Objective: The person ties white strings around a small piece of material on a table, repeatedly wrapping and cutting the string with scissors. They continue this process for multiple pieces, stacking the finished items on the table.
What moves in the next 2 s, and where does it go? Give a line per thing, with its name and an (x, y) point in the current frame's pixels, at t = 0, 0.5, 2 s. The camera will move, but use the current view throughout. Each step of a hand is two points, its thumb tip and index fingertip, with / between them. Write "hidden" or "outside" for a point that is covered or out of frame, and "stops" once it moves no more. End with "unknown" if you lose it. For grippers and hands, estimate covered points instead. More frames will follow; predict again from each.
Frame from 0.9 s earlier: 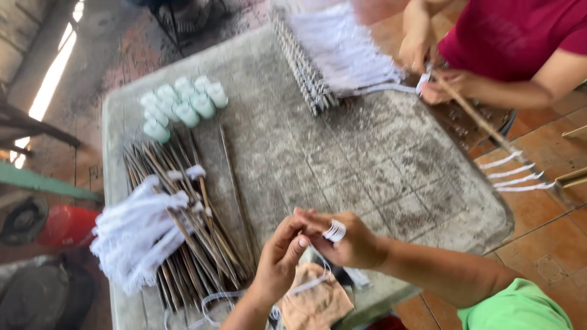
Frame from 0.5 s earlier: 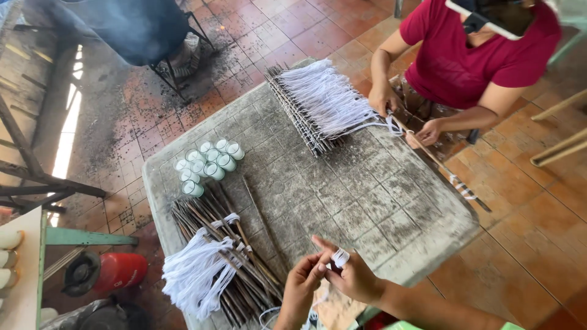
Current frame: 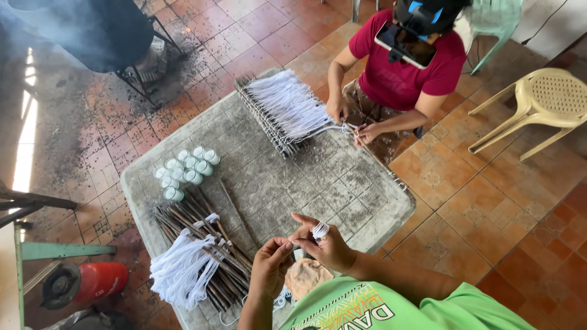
white string coil: (319, 230) (312, 222) (348, 190)
left hand: (291, 244)/(290, 244) (316, 239)/(319, 232) (327, 211)/(326, 213)
right hand: (296, 241)/(294, 214) (303, 231)/(305, 234) (331, 200)/(338, 196)

